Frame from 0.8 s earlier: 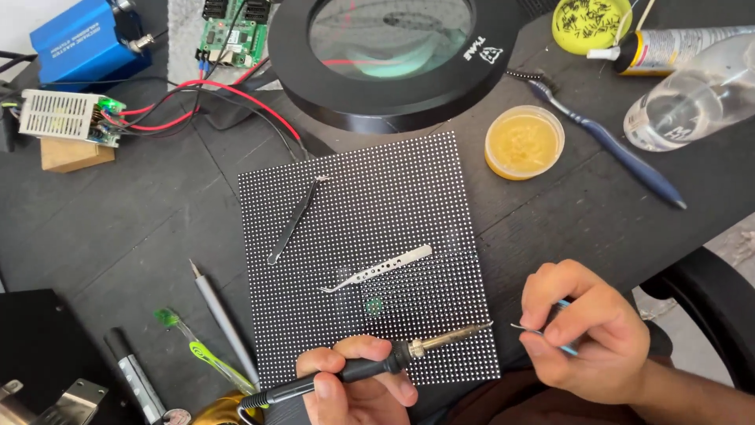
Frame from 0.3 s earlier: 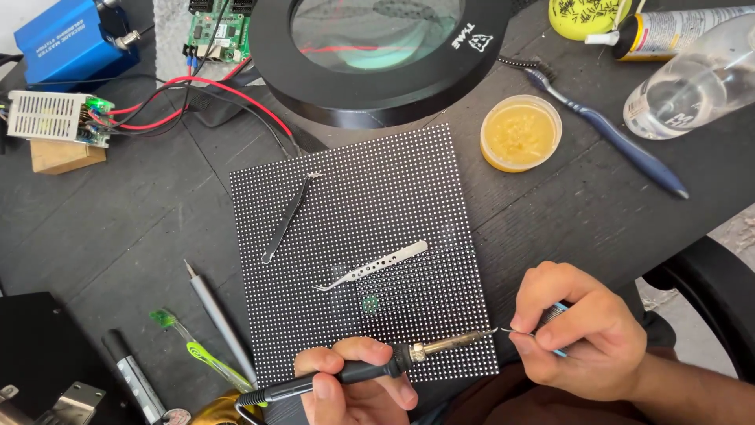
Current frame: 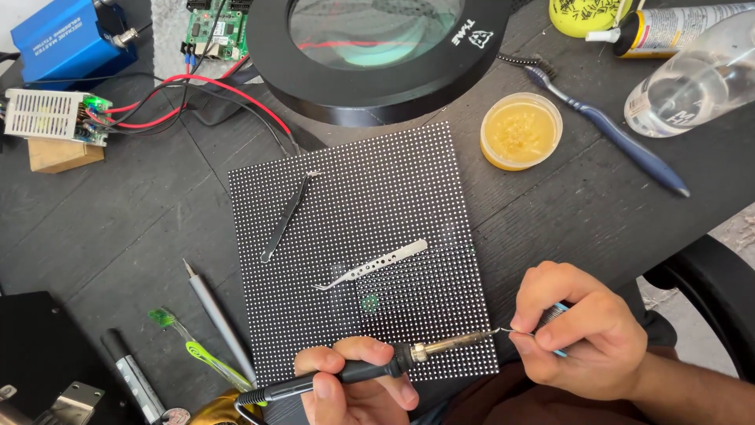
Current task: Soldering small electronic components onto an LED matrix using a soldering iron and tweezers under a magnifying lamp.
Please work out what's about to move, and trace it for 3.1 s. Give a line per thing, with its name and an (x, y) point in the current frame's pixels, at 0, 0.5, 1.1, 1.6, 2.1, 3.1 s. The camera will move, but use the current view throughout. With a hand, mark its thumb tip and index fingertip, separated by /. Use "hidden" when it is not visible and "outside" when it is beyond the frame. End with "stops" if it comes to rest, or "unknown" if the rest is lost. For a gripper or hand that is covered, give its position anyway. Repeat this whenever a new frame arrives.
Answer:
black-handled soldering iron: (377, 367) (379, 366) (380, 367) (380, 366) (369, 379) outside
blue spool of solder wire: (554, 327) (555, 326) (556, 327) (558, 325) (552, 242) (514, 259)
silver curved tweezers: (374, 263) (374, 263) (374, 263) (374, 263) (374, 263) (350, 290)
left hand: (320, 379)/(340, 366) (321, 377)/(342, 363) (323, 378)/(342, 366) (323, 375)/(341, 364) (311, 395)/(330, 384) outside
right hand: (514, 335)/(551, 341) (514, 335)/(549, 344) (515, 336)/(548, 343) (517, 333)/(551, 341) (563, 245)/(554, 238) (326, 333)/(331, 322)

